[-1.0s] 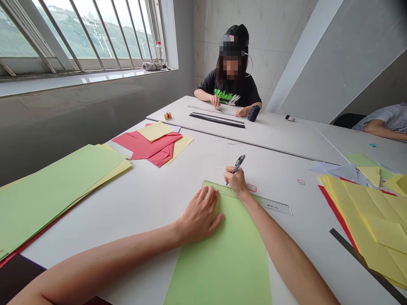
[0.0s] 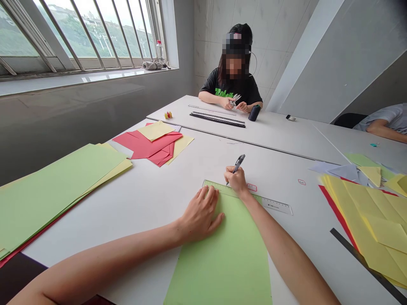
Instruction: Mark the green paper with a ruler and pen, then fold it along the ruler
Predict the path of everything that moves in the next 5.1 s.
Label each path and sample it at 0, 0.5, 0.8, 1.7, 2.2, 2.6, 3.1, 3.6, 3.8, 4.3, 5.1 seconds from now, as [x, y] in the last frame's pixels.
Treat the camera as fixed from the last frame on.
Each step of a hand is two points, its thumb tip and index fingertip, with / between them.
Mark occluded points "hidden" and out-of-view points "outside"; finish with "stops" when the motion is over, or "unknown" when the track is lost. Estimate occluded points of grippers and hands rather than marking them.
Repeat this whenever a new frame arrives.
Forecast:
light green paper sheet: [226, 234] [226, 234] [226, 234] [226, 234] [211, 234] [195, 219] [198, 225] [199, 222] [200, 223] [203, 216] [212, 215]
clear plastic ruler: [246, 196] [246, 196] [246, 196] [246, 196] [245, 199] [241, 198] [236, 226] [232, 224] [225, 228] [212, 218] [198, 213]
black and gray pen: [236, 168] [237, 168] [238, 168] [246, 165] [259, 206] [249, 219] [242, 234] [247, 229] [244, 227] [243, 227] [237, 226]
left hand: [224, 215]/[221, 195] [224, 215]/[221, 196] [224, 215]/[221, 196] [224, 214]/[222, 196] [217, 203]/[221, 189] [215, 212]/[212, 193] [216, 210]/[220, 201] [222, 223]/[232, 211] [211, 220]/[218, 211] [214, 215]/[227, 196] [202, 213]/[204, 196]
right hand: [227, 178]/[233, 180] [228, 178]/[234, 179] [228, 178]/[235, 179] [233, 168]/[237, 171] [245, 192]/[243, 190] [247, 203]/[241, 201] [233, 214]/[226, 213] [238, 211]/[234, 211] [238, 210]/[234, 211] [241, 210]/[233, 213] [237, 210]/[228, 202]

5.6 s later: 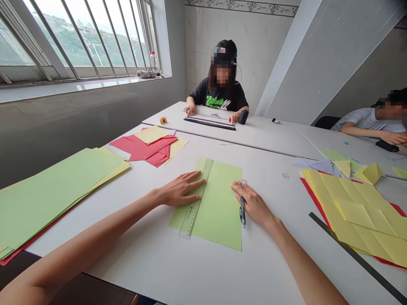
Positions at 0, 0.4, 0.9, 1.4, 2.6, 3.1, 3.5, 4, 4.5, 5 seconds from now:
black and gray pen: [242, 205] [247, 201] [256, 203] [256, 203] [256, 203] [256, 203] [256, 203] [256, 203] [256, 203] hidden
right hand: [238, 196]/[229, 190] [250, 193]/[237, 185] [258, 192]/[250, 178] [251, 184]/[251, 183] [245, 182]/[246, 180] [241, 181]/[244, 179] [239, 180]/[244, 178] [243, 180]/[245, 179] [236, 180]/[238, 179] [238, 177]/[243, 176]

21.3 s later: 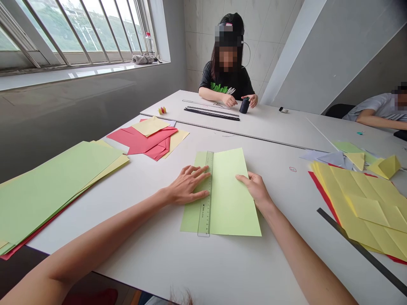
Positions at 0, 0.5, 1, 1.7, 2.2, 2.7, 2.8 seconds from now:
light green paper sheet: [221, 191] [220, 190] [217, 189] [215, 188] [206, 190] [203, 188] [206, 187]
left hand: [210, 194]/[213, 176] [209, 200]/[213, 176] [209, 201]/[211, 172] [208, 201]/[212, 173] [205, 199]/[212, 180] [201, 197]/[204, 190] [203, 197]/[209, 185]
right hand: [236, 176]/[236, 179] [234, 178]/[233, 180] [224, 178]/[225, 180] [232, 166]/[218, 176] [213, 189]/[212, 185] [220, 181]/[217, 175] [218, 174]/[216, 169]

